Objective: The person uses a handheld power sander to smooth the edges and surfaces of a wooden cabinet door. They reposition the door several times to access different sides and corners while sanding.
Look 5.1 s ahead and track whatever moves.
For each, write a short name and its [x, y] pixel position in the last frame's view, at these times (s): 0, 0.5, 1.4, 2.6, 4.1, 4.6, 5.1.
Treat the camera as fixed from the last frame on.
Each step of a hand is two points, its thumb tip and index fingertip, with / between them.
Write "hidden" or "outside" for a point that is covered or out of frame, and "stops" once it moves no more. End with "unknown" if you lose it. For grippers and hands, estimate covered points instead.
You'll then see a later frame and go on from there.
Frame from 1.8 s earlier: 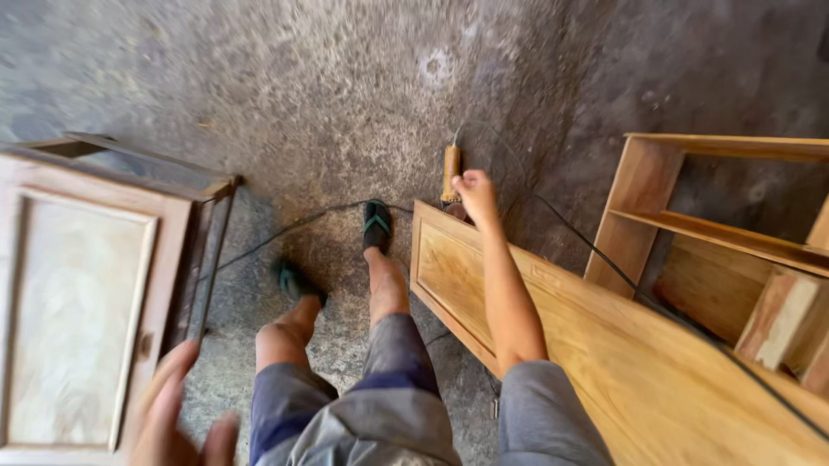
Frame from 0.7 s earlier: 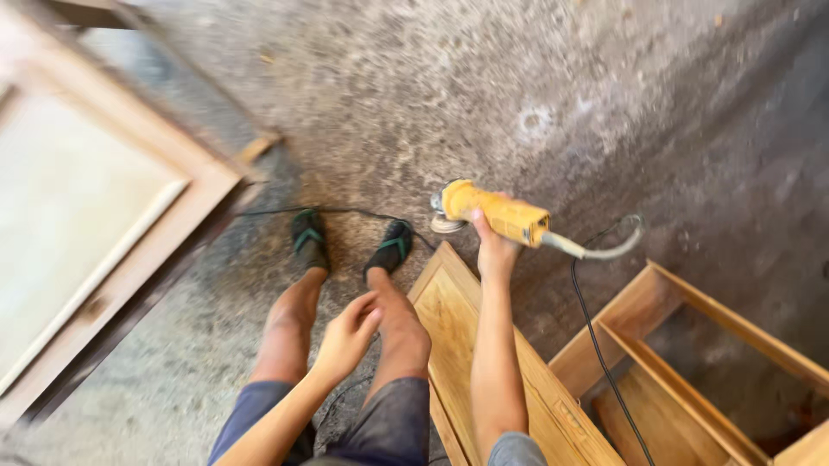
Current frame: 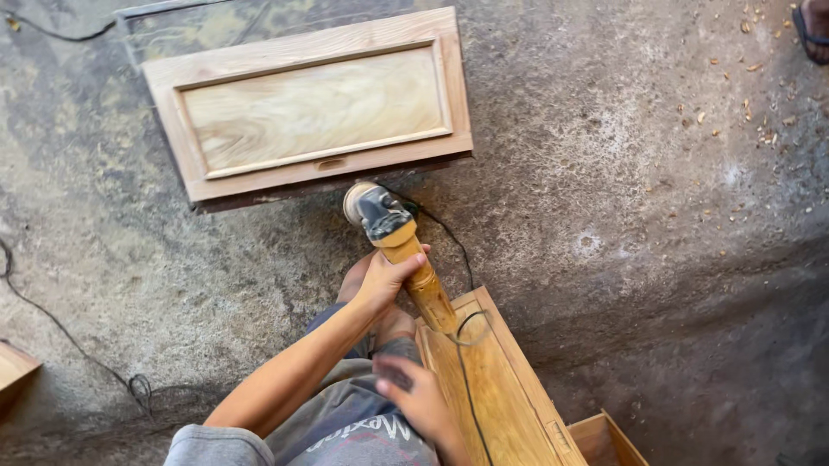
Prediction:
yellow handheld power sander: [400, 249] [407, 289] [295, 257] [253, 262] [279, 256] [317, 247] [332, 244]
left hand: [419, 255]/[418, 244] [402, 325]/[408, 299] [298, 337]/[316, 316] [254, 280]/[244, 266] [287, 275]/[278, 259] [320, 272]/[306, 256] [338, 264]/[322, 249]
right hand: [383, 376]/[389, 345] [380, 344]/[388, 320] [269, 291]/[281, 281] [247, 297]/[271, 276] [278, 288]/[298, 269] [304, 282]/[324, 265] [327, 279]/[347, 260]

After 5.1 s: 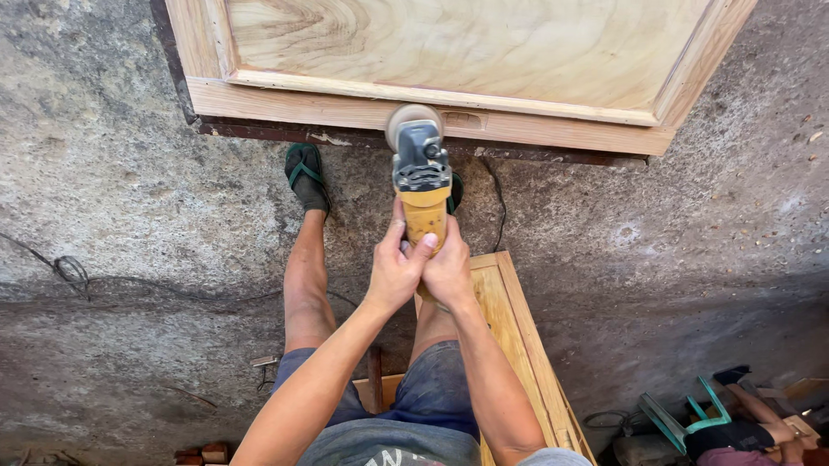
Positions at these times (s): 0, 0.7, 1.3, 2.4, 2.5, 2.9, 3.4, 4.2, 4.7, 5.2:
yellow handheld power sander: [422, 195] [455, 199] [511, 205] [474, 193] [451, 186] [396, 180] [536, 198] [570, 210] [562, 204] [570, 204]
left hand: [433, 238]/[401, 194] [471, 240]/[436, 199] [527, 245]/[493, 203] [493, 227]/[453, 186] [473, 225]/[441, 183] [423, 214]/[400, 182] [551, 234]/[510, 194] [586, 245]/[548, 205] [588, 240]/[555, 201] [592, 239]/[553, 199]
right hand: [403, 243]/[429, 217] [439, 248]/[463, 217] [490, 250]/[512, 224] [457, 237]/[479, 210] [439, 235]/[461, 205] [398, 230]/[420, 197] [512, 241]/[531, 219] [548, 248]/[563, 226] [544, 245]/[558, 222] [550, 247]/[567, 224]

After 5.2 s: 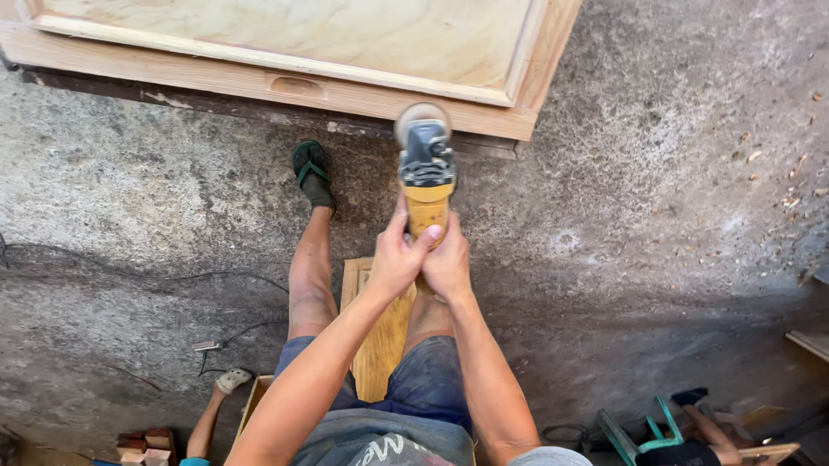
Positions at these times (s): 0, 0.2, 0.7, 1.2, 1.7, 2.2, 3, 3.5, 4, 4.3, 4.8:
yellow handheld power sander: [426, 192] [380, 185] [392, 181] [419, 189] [487, 196] [470, 193] [513, 203] [505, 208] [510, 201] [477, 201] [437, 195]
left hand: [437, 229]/[408, 185] [397, 223]/[368, 183] [407, 218]/[376, 177] [437, 224]/[409, 183] [494, 236]/[461, 192] [488, 230]/[453, 188] [525, 243]/[494, 199] [525, 241]/[490, 195] [520, 241]/[490, 197] [499, 235]/[464, 191] [454, 232]/[424, 190]
right hand: [406, 236]/[433, 213] [371, 233]/[397, 206] [378, 232]/[405, 208] [406, 234]/[428, 212] [457, 240]/[480, 220] [450, 238]/[474, 217] [484, 247]/[507, 230] [478, 246]/[502, 225] [479, 241]/[501, 219] [454, 242]/[475, 222] [423, 238]/[444, 216]

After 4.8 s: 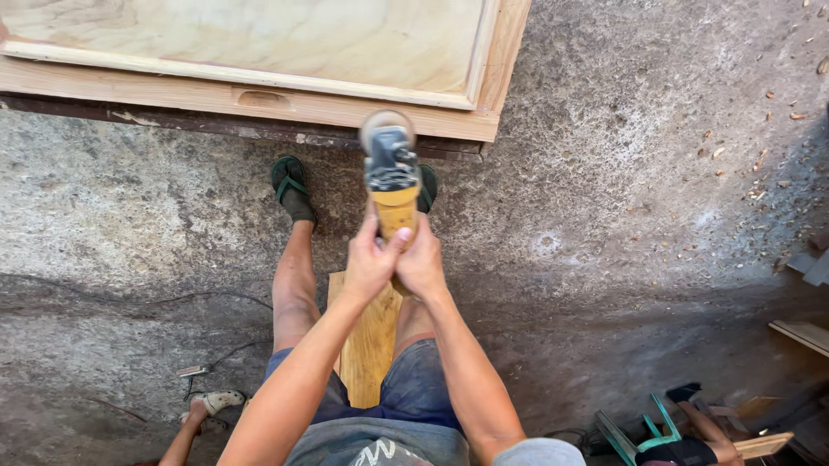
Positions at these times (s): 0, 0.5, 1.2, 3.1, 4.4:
yellow handheld power sander: [392, 195] [449, 190] [496, 203] [376, 204] [286, 186]
pale wooden cabinet door: [256, 36] [256, 36] [256, 36] [263, 0] [212, 69]
left hand: [408, 231]/[379, 190] [454, 228]/[423, 184] [497, 245]/[467, 197] outside [289, 217]/[286, 188]
right hand: [380, 239]/[403, 217] [424, 229]/[441, 207] [464, 242]/[483, 219] [355, 249]/[380, 223] [285, 234]/[308, 208]

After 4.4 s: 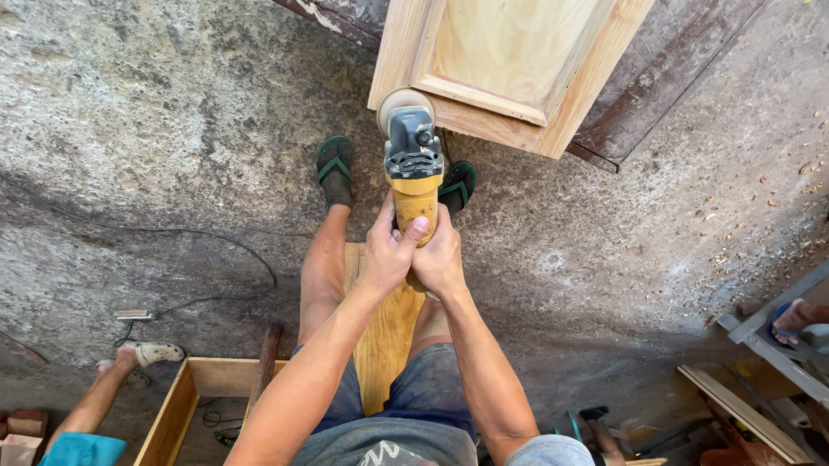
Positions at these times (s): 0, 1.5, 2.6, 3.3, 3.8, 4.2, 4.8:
yellow handheld power sander: [414, 183] [464, 191] [469, 199] [467, 194] [458, 182] [425, 176] [416, 177]
left hand: [427, 220]/[410, 184] [467, 228]/[449, 191] [486, 234]/[469, 201] [485, 229]/[466, 196] [466, 219]/[442, 182] [434, 211]/[414, 172] [422, 213]/[407, 175]
right hand: [396, 233]/[420, 210] [432, 237]/[454, 218] [452, 245]/[471, 224] [446, 242]/[464, 221] [432, 225]/[451, 210] [402, 220]/[424, 203] [391, 222]/[416, 201]

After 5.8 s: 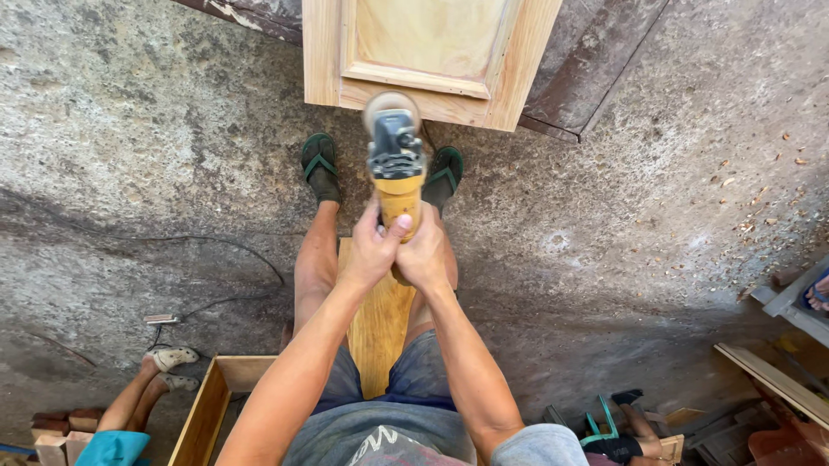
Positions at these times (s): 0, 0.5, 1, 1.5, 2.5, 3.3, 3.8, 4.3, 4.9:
yellow handheld power sander: [398, 183] [405, 189] [445, 190] [437, 193] [431, 187] [439, 194] [453, 196] stops
left hand: [409, 218]/[398, 184] [424, 220]/[411, 188] [440, 226]/[422, 185] [436, 227]/[422, 189] [435, 221]/[417, 186] [451, 227]/[436, 194] [457, 224]/[439, 188] [454, 237]/[434, 189] [464, 233]/[440, 187]
right hand: [382, 226]/[405, 202] [397, 230]/[417, 204] [409, 228]/[422, 203] [413, 220]/[422, 201] [406, 229]/[428, 210] [422, 234]/[442, 215] [429, 231]/[446, 210] [441, 228]/[453, 206] [446, 232]/[453, 210]

